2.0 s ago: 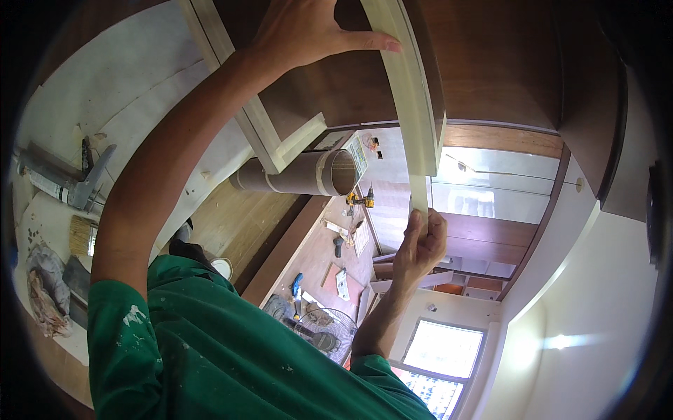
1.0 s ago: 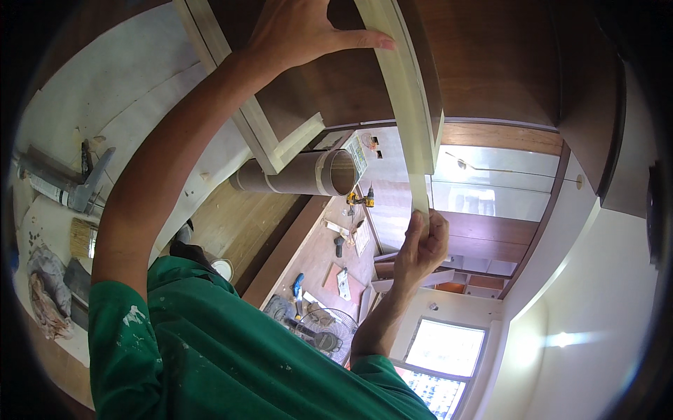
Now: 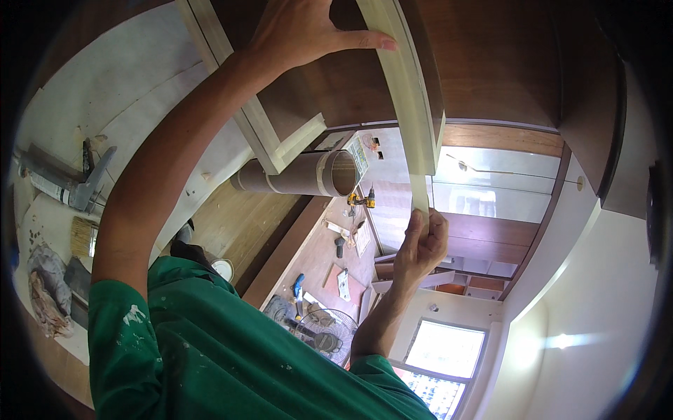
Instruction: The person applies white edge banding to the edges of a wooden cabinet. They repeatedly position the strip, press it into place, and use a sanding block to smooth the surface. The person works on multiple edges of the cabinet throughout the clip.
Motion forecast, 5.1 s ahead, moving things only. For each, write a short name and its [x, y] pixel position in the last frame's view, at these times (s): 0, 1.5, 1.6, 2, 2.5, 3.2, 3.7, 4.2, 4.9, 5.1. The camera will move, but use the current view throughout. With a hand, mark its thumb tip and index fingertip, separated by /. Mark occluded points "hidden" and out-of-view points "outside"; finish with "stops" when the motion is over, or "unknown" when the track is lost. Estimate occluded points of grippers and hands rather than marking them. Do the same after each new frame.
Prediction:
roll of cream masking tape: [426, 205] [431, 182] [430, 180] [414, 180] [407, 186] [413, 187] hidden hidden hidden hidden
mottled dark metal scraper plate: hidden [192, 212] [192, 212] [192, 212] [164, 198] [396, 217] [448, 170] stops
right hand: [419, 213]/[421, 212] [407, 188]/[423, 178] [409, 184]/[430, 169] [407, 180]/[417, 172] [403, 187]/[418, 169] [404, 177]/[408, 169] [394, 173]/[400, 161] [394, 171]/[393, 166] [398, 173]/[403, 173] [397, 172]/[404, 172]

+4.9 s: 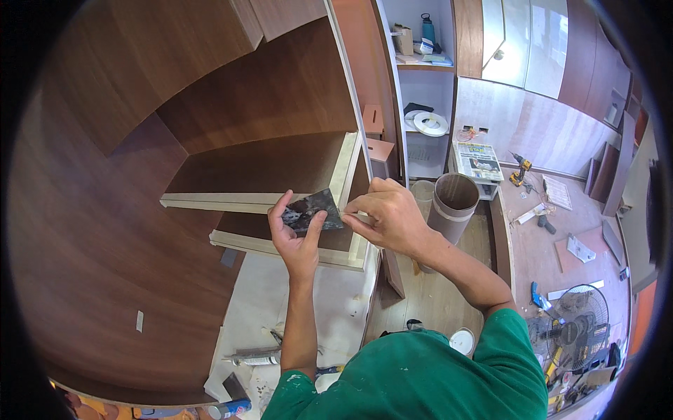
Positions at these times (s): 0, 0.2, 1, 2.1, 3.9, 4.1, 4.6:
roll of cream masking tape: hidden hidden hidden [418, 303] [449, 264] [451, 262] [445, 221]
mottled dark metal scraper plate: [313, 214] [311, 214] [311, 213] [326, 324] stops
left hand: [324, 214]/[291, 192] [322, 213]/[289, 193] [324, 213]/[292, 195] [325, 320]/[307, 314] [428, 266]/[425, 264] [400, 257]/[397, 256] [138, 191]/[140, 197]
right hand: [349, 221]/[353, 215] [349, 221]/[353, 214] [348, 226]/[346, 218] [418, 300]/[415, 280] [445, 275]/[441, 241] [443, 277]/[436, 249] [442, 238]/[426, 215]

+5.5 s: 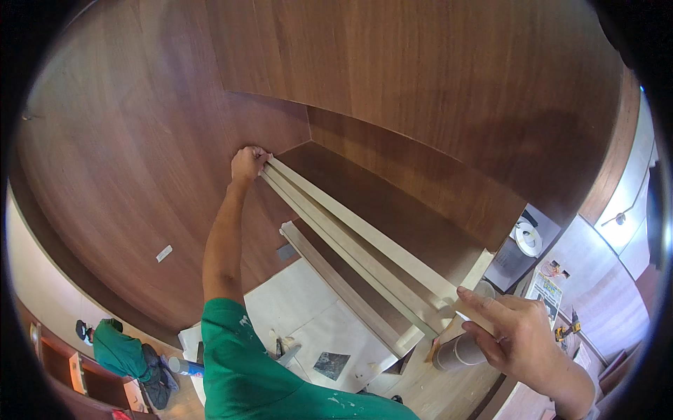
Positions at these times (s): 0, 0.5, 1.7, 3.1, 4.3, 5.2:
roll of cream masking tape: [478, 316] [475, 318] [473, 322] [457, 333] [459, 330] [462, 328]
right hand: [474, 328]/[467, 294] [468, 326]/[461, 293] [467, 325]/[460, 296] [471, 335]/[452, 307] stops

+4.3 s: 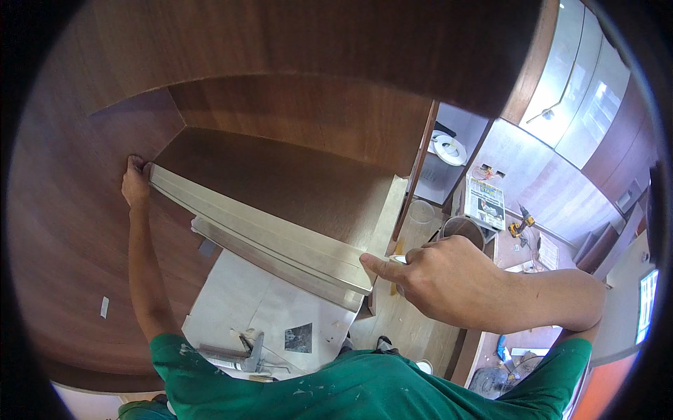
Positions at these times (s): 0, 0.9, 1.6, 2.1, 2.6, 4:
roll of cream masking tape: [400, 269] [402, 266] [394, 280] [408, 280] [407, 276] [411, 282]
mottled dark metal scraper plate: [299, 338] [299, 338] [299, 338] [299, 338] [299, 338] [312, 245]
left hand: [147, 162]/[139, 161] [147, 165]/[139, 160] [169, 176]/[158, 164] [362, 335]/[356, 246] [283, 294]/[261, 279] [321, 228]/[305, 222]
right hand: [413, 277]/[376, 254] [419, 279]/[377, 253] [414, 288]/[374, 257] [410, 287]/[372, 254] [398, 285]/[398, 258] [374, 264]/[394, 265]

